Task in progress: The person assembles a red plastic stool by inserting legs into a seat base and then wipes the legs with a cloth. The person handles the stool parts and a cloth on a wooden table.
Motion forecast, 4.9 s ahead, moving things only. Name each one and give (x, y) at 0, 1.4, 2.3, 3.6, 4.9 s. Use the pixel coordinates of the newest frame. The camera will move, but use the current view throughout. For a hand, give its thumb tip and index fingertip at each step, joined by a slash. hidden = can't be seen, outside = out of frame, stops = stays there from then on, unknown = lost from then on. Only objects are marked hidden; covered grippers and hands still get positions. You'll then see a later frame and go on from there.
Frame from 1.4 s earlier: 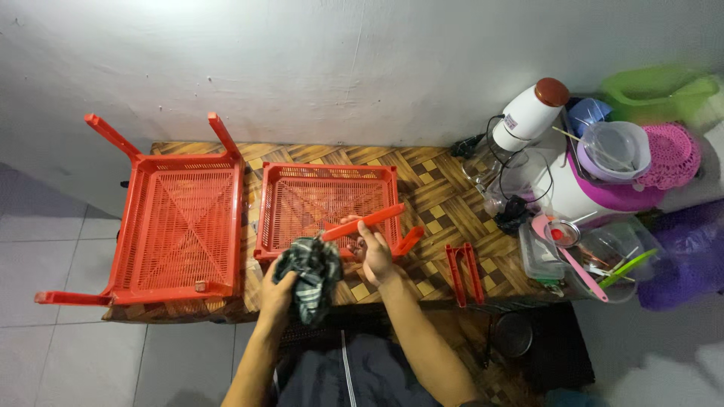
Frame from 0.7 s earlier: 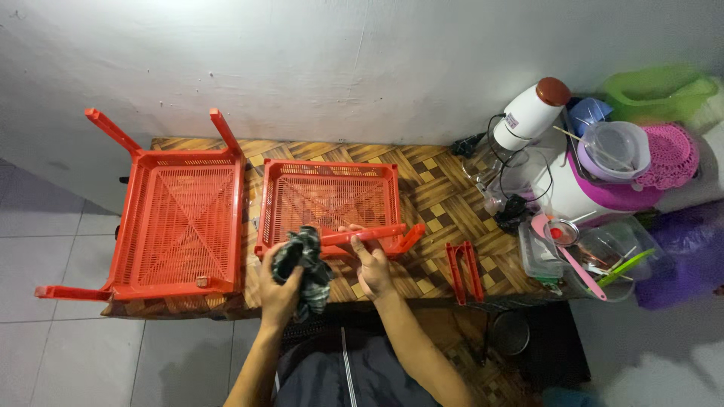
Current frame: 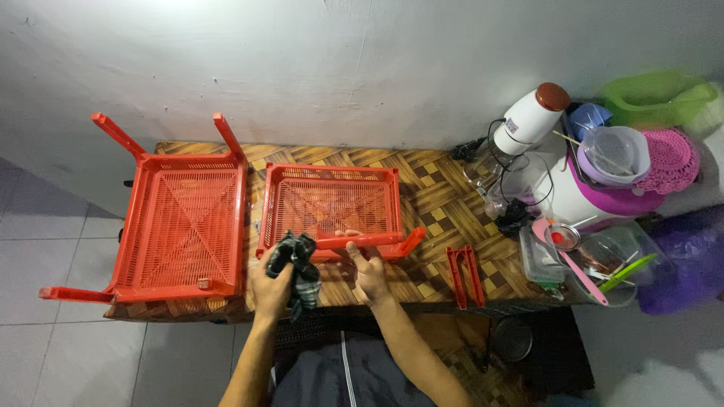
red plastic leg: (359, 241) (349, 244) (351, 249) stops
dark green plaid cloth: (297, 271) (328, 257) (305, 261) (329, 249) (333, 255)
left hand: (292, 262)/(287, 244) (339, 267)/(335, 239) (304, 247)/(298, 237) (330, 263)/(337, 239) (341, 273)/(343, 254)
right hand: (351, 244)/(347, 234) (340, 253)/(337, 236) (340, 255)/(342, 239) (358, 252)/(343, 241) (360, 251)/(343, 245)

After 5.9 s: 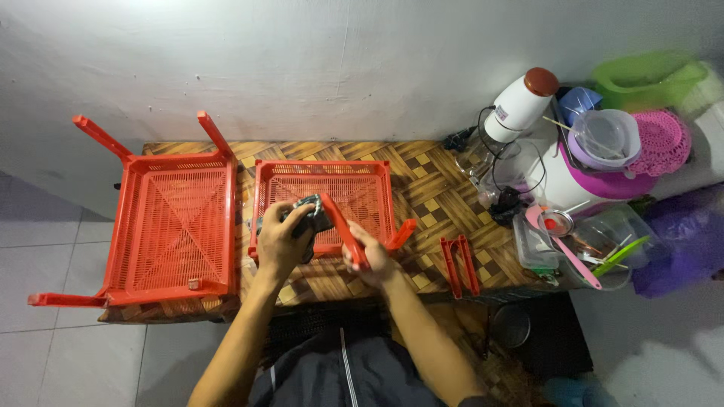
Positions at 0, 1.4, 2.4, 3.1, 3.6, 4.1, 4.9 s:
red plastic leg: (343, 230) (336, 212) (342, 208) (335, 212) (336, 218) stops
dark green plaid cloth: (305, 220) (304, 192) (310, 195) (301, 194) (276, 206) (317, 218) (314, 216)
left hand: (310, 229)/(308, 205) (320, 199)/(312, 179) (322, 201)/(318, 186) (304, 200)/(301, 179) (267, 199)/(258, 182) (332, 232)/(329, 213) (329, 229)/(329, 211)
right hand: (355, 227)/(338, 218) (345, 206)/(329, 200) (350, 202)/(336, 196) (345, 211)/(330, 204) (346, 227)/(338, 211) (350, 218)/(333, 210) (347, 224)/(331, 215)

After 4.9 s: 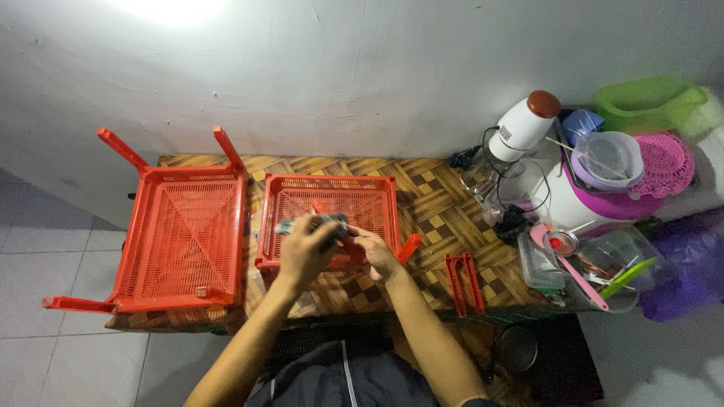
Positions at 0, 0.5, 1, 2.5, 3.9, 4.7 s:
red plastic leg: (339, 232) (342, 239) (344, 230) (340, 234) (322, 221) (285, 215)
dark green plaid cloth: (322, 228) (313, 223) (335, 236) (308, 218) (329, 263) (355, 251)
left hand: (336, 242)/(336, 224) (328, 232)/(324, 217) (343, 252)/(346, 230) (324, 225)/(316, 207) (316, 228)/(331, 226) (281, 212)/(293, 210)
right hand: (353, 238)/(338, 229) (354, 242)/(342, 230) (356, 236)/(342, 228) (355, 240)/(344, 228) (330, 242)/(338, 215) (357, 251)/(360, 240)

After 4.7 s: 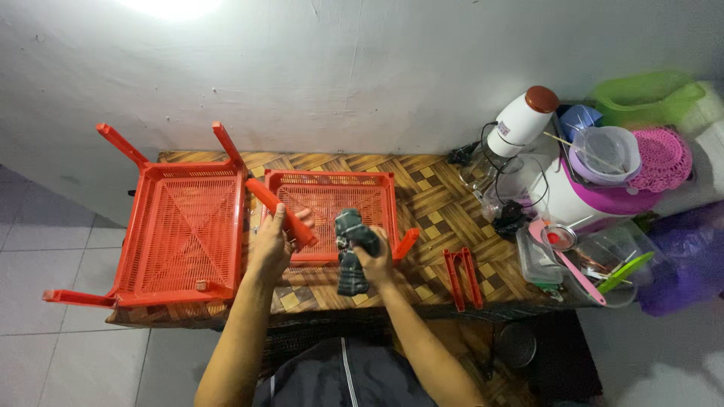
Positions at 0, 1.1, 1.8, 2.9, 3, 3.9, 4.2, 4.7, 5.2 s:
red plastic leg: (282, 211) (320, 237) (311, 207) (304, 184) (303, 188) (295, 189) (296, 186) (292, 173) (292, 171)
dark green plaid cloth: (353, 246) (337, 215) (314, 221) (313, 208) (312, 209) (310, 194) (324, 167) (311, 146) (313, 149)
left hand: (277, 208)/(289, 206) (313, 228)/(323, 217) (307, 204)/(318, 201) (298, 185)/(310, 180) (300, 187)/(311, 179) (292, 185)/(305, 181) (287, 182)/(298, 175) (286, 163)/(297, 155) (285, 160)/(298, 153)
right hand: (354, 247)/(358, 235) (336, 220)/(336, 201) (311, 224)/(310, 208) (313, 215)/(308, 198) (311, 215)/(306, 200) (311, 199)/(303, 183) (325, 170)/(322, 152) (312, 148)/(304, 130) (314, 154)/(307, 131)

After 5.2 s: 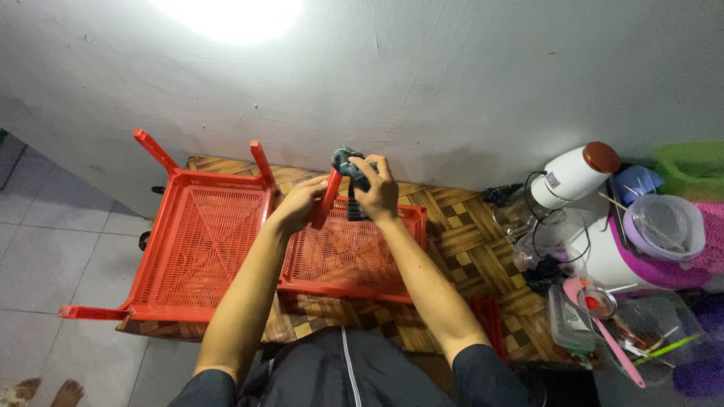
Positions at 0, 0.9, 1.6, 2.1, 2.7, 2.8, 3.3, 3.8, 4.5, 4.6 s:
red plastic leg: (329, 193) (333, 199) (327, 202) (334, 210) (319, 193) (316, 190) (314, 202) (314, 202) (305, 195) (303, 195)
dark green plaid cloth: (354, 176) (362, 182) (343, 205) (367, 196) (365, 218) (357, 226) (361, 271) (347, 254) (346, 237) (346, 232)
left hand: (325, 182)/(338, 177) (327, 191)/(341, 186) (321, 195)/(334, 190) (327, 204)/(339, 198) (312, 184)/(326, 187) (308, 186)/(323, 184) (307, 198)/(317, 189) (311, 195)/(315, 190) (322, 189)/(304, 184) (323, 182)/(319, 185)
right hand: (355, 181)/(352, 158) (367, 182)/(368, 162) (345, 206)/(343, 188) (371, 194)/(373, 176) (371, 203)/(372, 196) (362, 214)/(360, 206) (364, 254)/(357, 242) (347, 255)/(345, 232) (350, 245)/(351, 221) (349, 242)/(349, 217)

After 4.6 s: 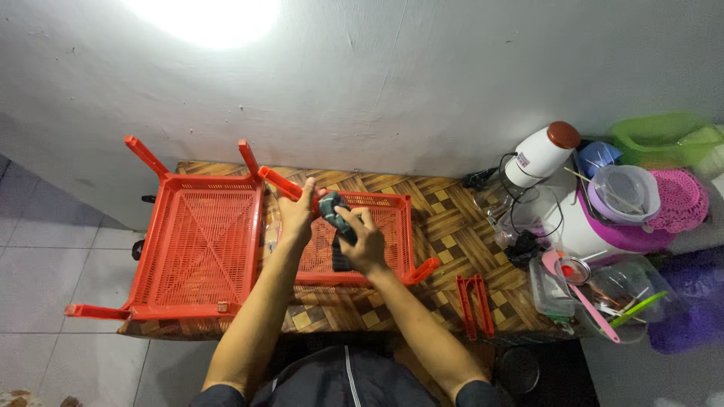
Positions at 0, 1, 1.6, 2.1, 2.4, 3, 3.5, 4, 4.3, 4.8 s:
red plastic leg: (293, 192) (309, 160) (307, 166) (306, 163) (321, 172) (306, 172) (320, 170) (329, 167) (318, 170) (308, 166)
dark green plaid cloth: (338, 225) (355, 189) (351, 196) (345, 216) (342, 207) (358, 214) (350, 229) (351, 220) (354, 224) (338, 228)
left hand: (311, 179)/(308, 182) (317, 154)/(318, 157) (307, 157)/(310, 145) (304, 153)/(306, 143) (316, 161)/(326, 157) (301, 160)/(312, 161) (319, 167)/(324, 154) (329, 166)/(335, 154) (316, 164)/(325, 154) (297, 161)/(298, 153)
right hand: (342, 234)/(340, 210) (354, 174)/(347, 160) (349, 186)/(342, 169) (339, 204)/(331, 188) (340, 196)/(335, 176) (355, 203)/(351, 188) (344, 214)/(343, 200) (339, 204)/(334, 189) (344, 208)/(341, 191) (344, 202)/(339, 205)

